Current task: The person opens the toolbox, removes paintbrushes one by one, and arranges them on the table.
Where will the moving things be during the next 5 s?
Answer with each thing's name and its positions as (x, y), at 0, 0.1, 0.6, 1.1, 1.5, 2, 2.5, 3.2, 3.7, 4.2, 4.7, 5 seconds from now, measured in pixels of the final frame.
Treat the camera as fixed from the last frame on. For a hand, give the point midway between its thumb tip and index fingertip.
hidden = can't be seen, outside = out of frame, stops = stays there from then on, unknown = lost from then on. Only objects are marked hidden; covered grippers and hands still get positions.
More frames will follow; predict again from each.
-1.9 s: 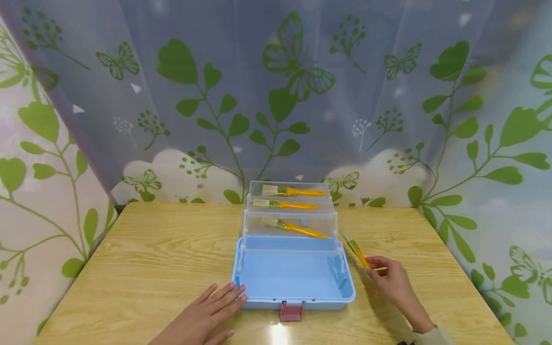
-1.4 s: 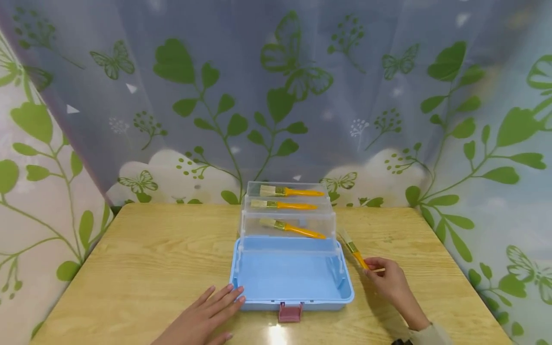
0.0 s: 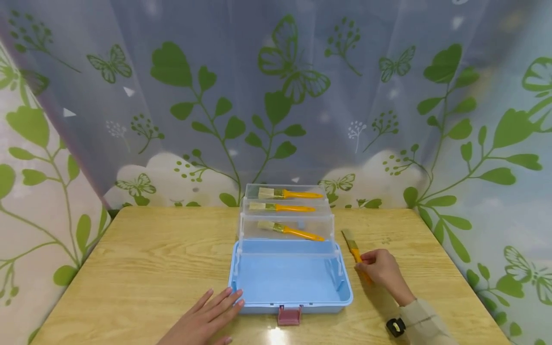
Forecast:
right hand: (355, 258) (355, 259) (353, 260) (353, 261) (353, 261) (356, 252) (344, 235) (309, 229) (301, 228) (297, 234) stops

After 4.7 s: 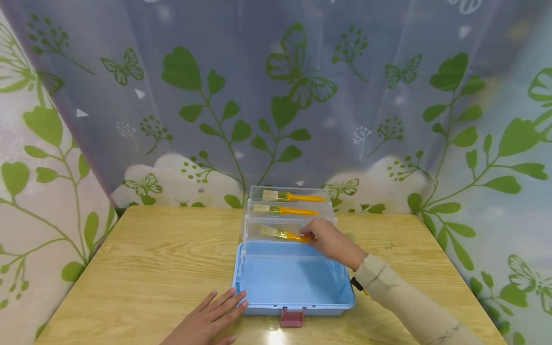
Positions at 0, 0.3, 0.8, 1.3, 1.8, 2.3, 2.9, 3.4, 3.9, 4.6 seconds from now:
yellow-handled paintbrush: (293, 236) (293, 237) (294, 237) (291, 240) (293, 236) (294, 235) (309, 233) (330, 242) (355, 244) (365, 254)
right hand: (301, 237) (301, 237) (303, 239) (300, 241) (301, 239) (303, 239) (318, 238) (335, 247) (358, 251) (366, 261)

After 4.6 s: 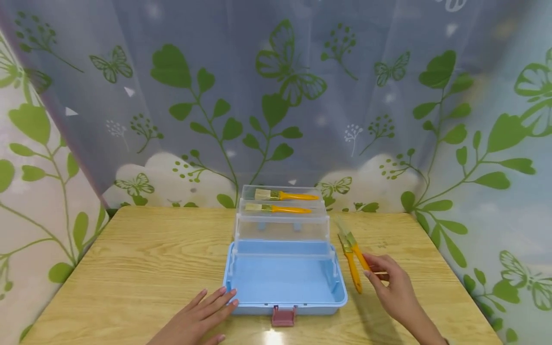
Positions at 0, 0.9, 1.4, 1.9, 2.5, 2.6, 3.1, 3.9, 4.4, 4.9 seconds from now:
yellow-handled paintbrush: (357, 251) (367, 258) (371, 259) (374, 260) (374, 260) (374, 260) (370, 259) stops
right hand: (358, 259) (366, 265) (369, 266) (371, 268) (371, 267) (370, 267) (368, 266) stops

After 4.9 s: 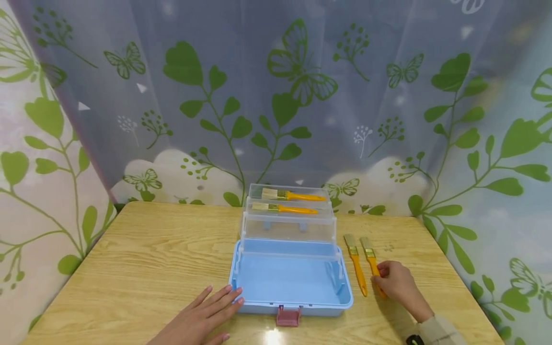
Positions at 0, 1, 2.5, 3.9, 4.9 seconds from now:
right hand: (370, 268) (367, 260) (301, 189) (299, 197) (299, 194)

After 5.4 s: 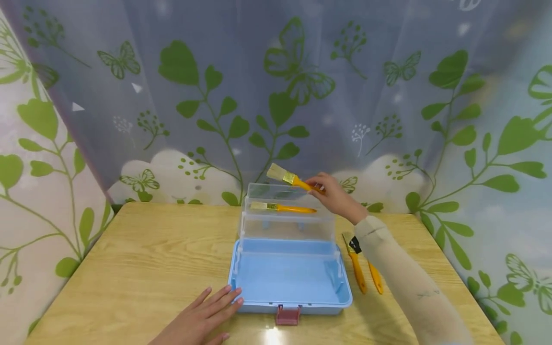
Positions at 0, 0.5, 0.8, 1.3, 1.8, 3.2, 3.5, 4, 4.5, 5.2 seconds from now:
wide yellow-handled paintbrush: (299, 183) (318, 187) (329, 192) (343, 206) (359, 228) (390, 261) (390, 261) (390, 262) (392, 263) (395, 272)
right hand: (304, 189) (320, 193) (332, 201) (342, 214) (357, 232) (387, 265) (387, 267) (387, 267) (387, 267) (358, 217)

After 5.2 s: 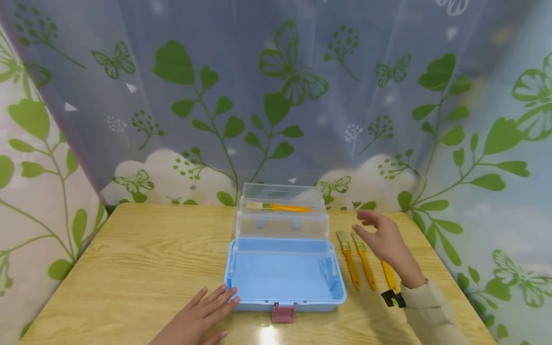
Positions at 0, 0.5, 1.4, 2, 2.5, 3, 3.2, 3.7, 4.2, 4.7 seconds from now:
narrow yellow-handled paintbrush: (278, 207) (278, 207) (278, 207) (278, 209) (279, 208) (279, 208) (280, 208) (281, 208) (285, 205) (296, 201)
right hand: (351, 216) (309, 191) (289, 203) (287, 209) (287, 210) (287, 210) (287, 210) (288, 210) (294, 209) (305, 207)

